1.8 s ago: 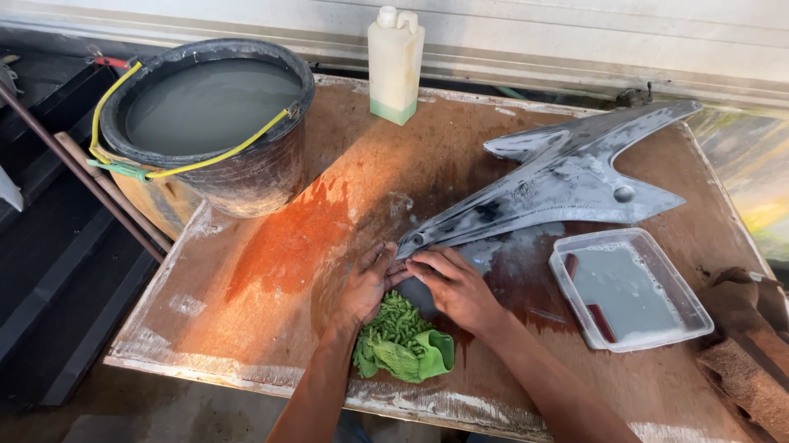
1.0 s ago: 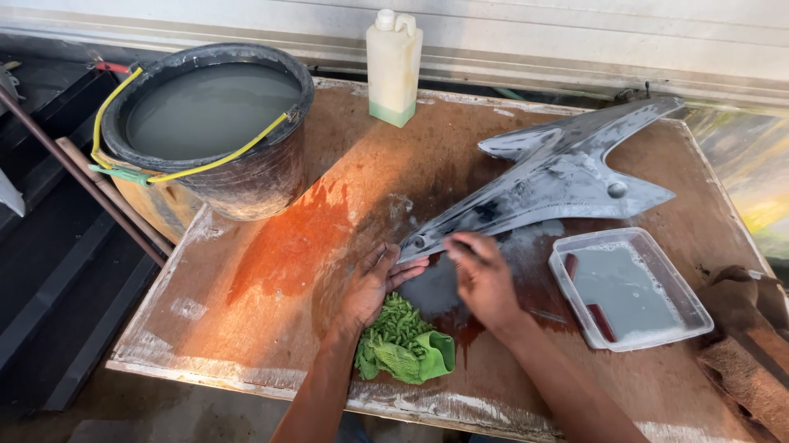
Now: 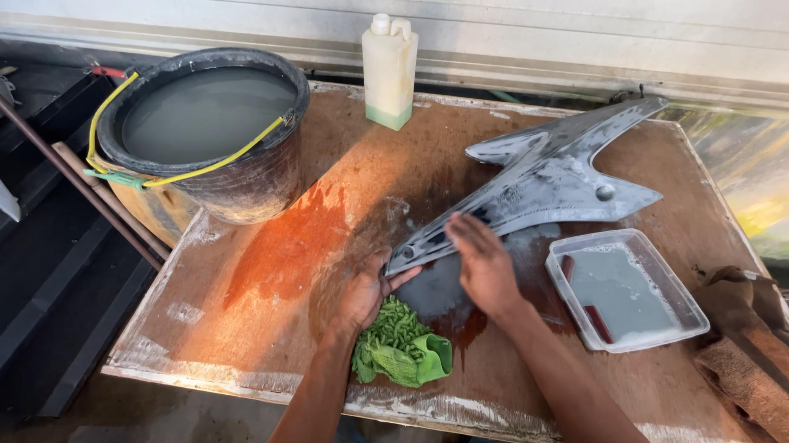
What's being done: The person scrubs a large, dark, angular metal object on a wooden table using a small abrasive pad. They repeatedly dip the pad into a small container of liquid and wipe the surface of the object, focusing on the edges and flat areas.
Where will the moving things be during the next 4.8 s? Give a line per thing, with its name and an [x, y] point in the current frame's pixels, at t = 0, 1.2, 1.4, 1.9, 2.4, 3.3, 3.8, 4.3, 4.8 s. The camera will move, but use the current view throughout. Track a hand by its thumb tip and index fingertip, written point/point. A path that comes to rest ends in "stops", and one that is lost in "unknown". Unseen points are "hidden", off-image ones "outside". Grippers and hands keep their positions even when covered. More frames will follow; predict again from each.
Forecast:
gray angular fairing panel: [540, 180] [541, 180] [541, 179] [542, 176] [542, 169] stops
small abrasive pad: [452, 225] [410, 253] [484, 215] [478, 229] [470, 236] [471, 243] [459, 246] hidden hidden
left hand: [389, 253]/[396, 261] [386, 252]/[391, 234] [391, 255]/[397, 237] [395, 262]/[403, 238] [396, 272]/[411, 244] [409, 266]/[413, 251] [424, 253]/[421, 234] [418, 249]/[423, 237] [416, 250]/[423, 235]
right hand: [461, 245]/[444, 226] [424, 279]/[401, 258] [489, 237]/[477, 214] [480, 252]/[472, 231] [474, 253]/[465, 245] [473, 249]/[468, 246] [465, 256]/[454, 254] [440, 287]/[418, 274] [444, 280]/[421, 273]

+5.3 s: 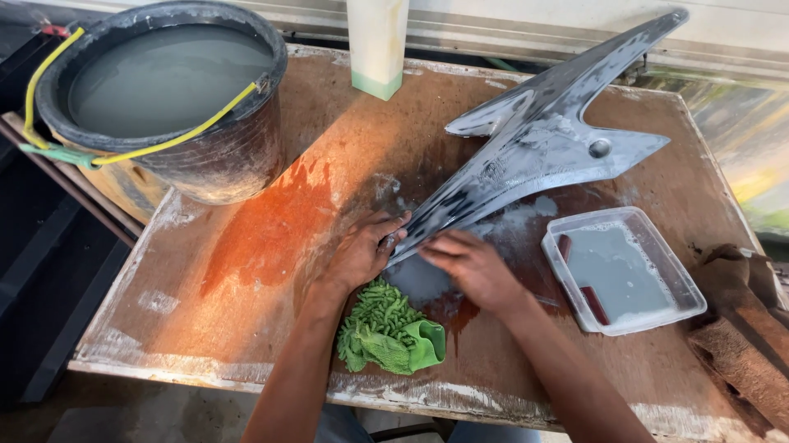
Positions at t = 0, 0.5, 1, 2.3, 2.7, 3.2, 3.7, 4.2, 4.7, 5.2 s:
right hand: [442, 257]/[417, 253] [461, 253]/[437, 244] [472, 248]/[443, 238] [448, 244]/[436, 239] [427, 259]/[408, 256] [429, 265]/[408, 262] [419, 267]/[402, 261] [446, 256]/[414, 251] [465, 246]/[440, 242] [468, 237]/[450, 231]

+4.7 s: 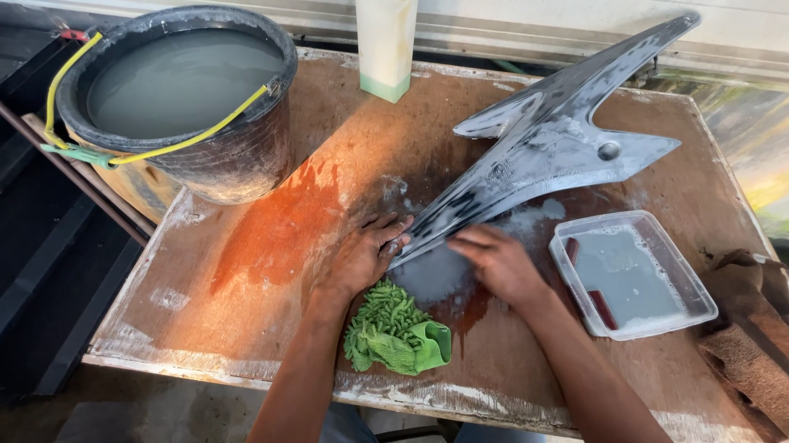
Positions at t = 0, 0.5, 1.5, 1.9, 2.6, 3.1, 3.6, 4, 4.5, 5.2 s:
small abrasive pad: hidden [463, 233] [462, 231] [464, 227] hidden hidden hidden hidden hidden [455, 215]
left hand: [408, 238]/[411, 224] [407, 235]/[411, 221] [408, 237]/[411, 222] [407, 237]/[410, 221] [407, 235]/[411, 219] [400, 240]/[408, 217] [398, 245]/[414, 221] [421, 254]/[411, 219] [421, 257]/[416, 214] [427, 265]/[413, 213]
right hand: [474, 249]/[449, 245] [478, 240]/[460, 234] [475, 239]/[459, 238] [479, 240]/[462, 235] [435, 273]/[415, 263] [432, 264]/[414, 256] [437, 263]/[420, 258] [452, 251]/[431, 246] [440, 255]/[419, 250] [472, 235]/[448, 220]

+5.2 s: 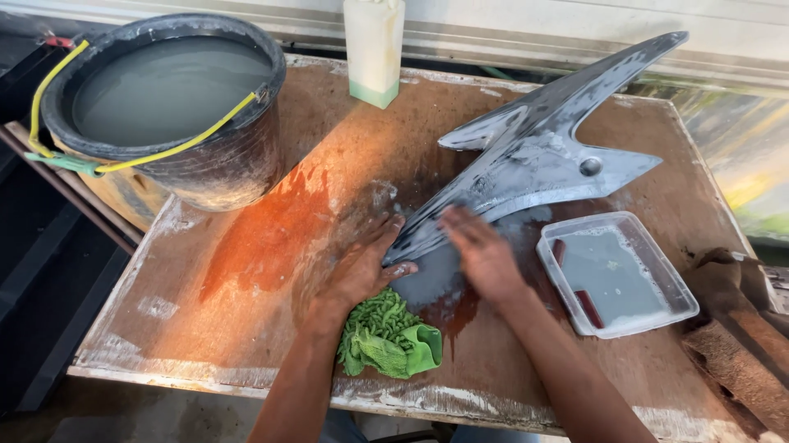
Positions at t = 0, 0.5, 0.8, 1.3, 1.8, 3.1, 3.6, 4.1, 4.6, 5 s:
small abrasive pad: [444, 219] [406, 250] [423, 244] [421, 238] [420, 245] [450, 221] [422, 247] [406, 253] stops
right hand: [461, 238]/[437, 224] [428, 271]/[398, 254] [431, 258]/[415, 241] [441, 248]/[413, 240] [438, 261]/[413, 248] [460, 247]/[436, 228] [430, 269]/[409, 249] [423, 265]/[396, 251] [431, 273]/[402, 255] [419, 271]/[396, 253]

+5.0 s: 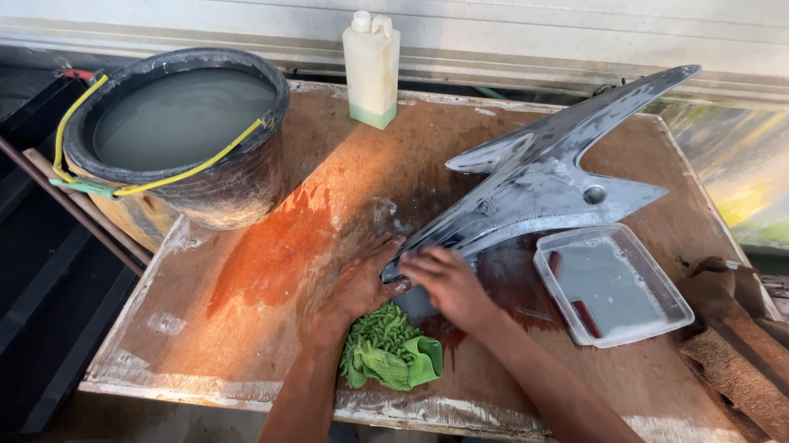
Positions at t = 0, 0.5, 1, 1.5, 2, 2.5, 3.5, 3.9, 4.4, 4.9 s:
small abrasive pad: [408, 261] [439, 234] [467, 219] [469, 231] [420, 260] [427, 250] [483, 222] [493, 217] [491, 221] [456, 234]
left hand: [408, 286]/[400, 241] [414, 283]/[401, 239] [416, 287]/[404, 240] [399, 261]/[405, 240] [397, 261]/[405, 241] [398, 264]/[402, 246] [399, 264]/[403, 245] [412, 275]/[404, 241] [415, 280]/[404, 237] [405, 283]/[395, 240]
right hand: [420, 281]/[397, 264] [451, 248]/[428, 235] [483, 237]/[456, 220] [479, 252]/[454, 231] [434, 279]/[410, 262] [429, 274]/[417, 248] [493, 243]/[471, 221] [496, 234]/[486, 215] [496, 240]/[478, 223] [467, 252]/[443, 237]

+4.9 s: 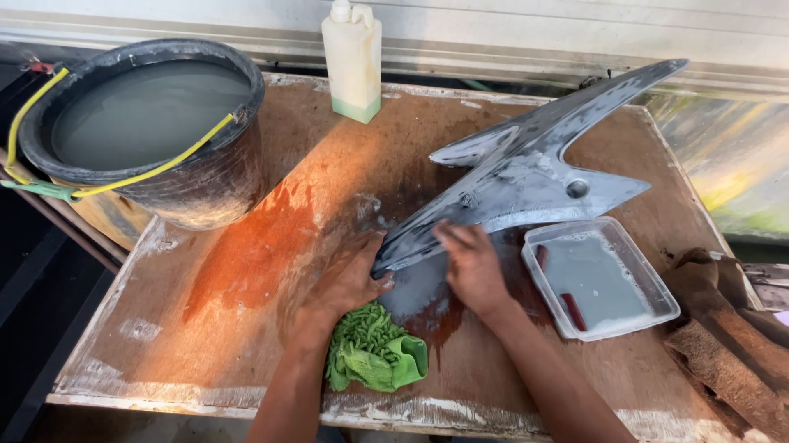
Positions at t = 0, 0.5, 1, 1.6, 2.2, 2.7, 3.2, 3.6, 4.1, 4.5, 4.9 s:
gray angular fairing panel: [517, 172] [509, 174] [507, 177] [500, 178] [493, 175] [503, 173] [491, 178] [509, 170] [501, 170] [501, 174] [497, 166]
small abrasive pad: [444, 229] [452, 207] [460, 195] [407, 241] [421, 234] [404, 229] [406, 225] [416, 220] [433, 213] [456, 203] [566, 184]
left hand: [393, 279]/[383, 235] [399, 267]/[381, 229] [395, 278]/[377, 239] [397, 280]/[374, 239] [409, 252]/[382, 213] [403, 263]/[381, 222] [398, 271]/[368, 232] [399, 268]/[369, 230] [396, 272]/[372, 239] [401, 268]/[371, 243] [387, 263]/[359, 243]
right hand: [455, 247]/[431, 232] [458, 233]/[435, 213] [458, 212]/[446, 201] [431, 258]/[400, 246] [445, 250]/[414, 238] [418, 242]/[397, 228] [423, 242]/[397, 220] [439, 243]/[400, 225] [444, 236]/[418, 220] [477, 221]/[445, 201] [568, 178]/[569, 164]

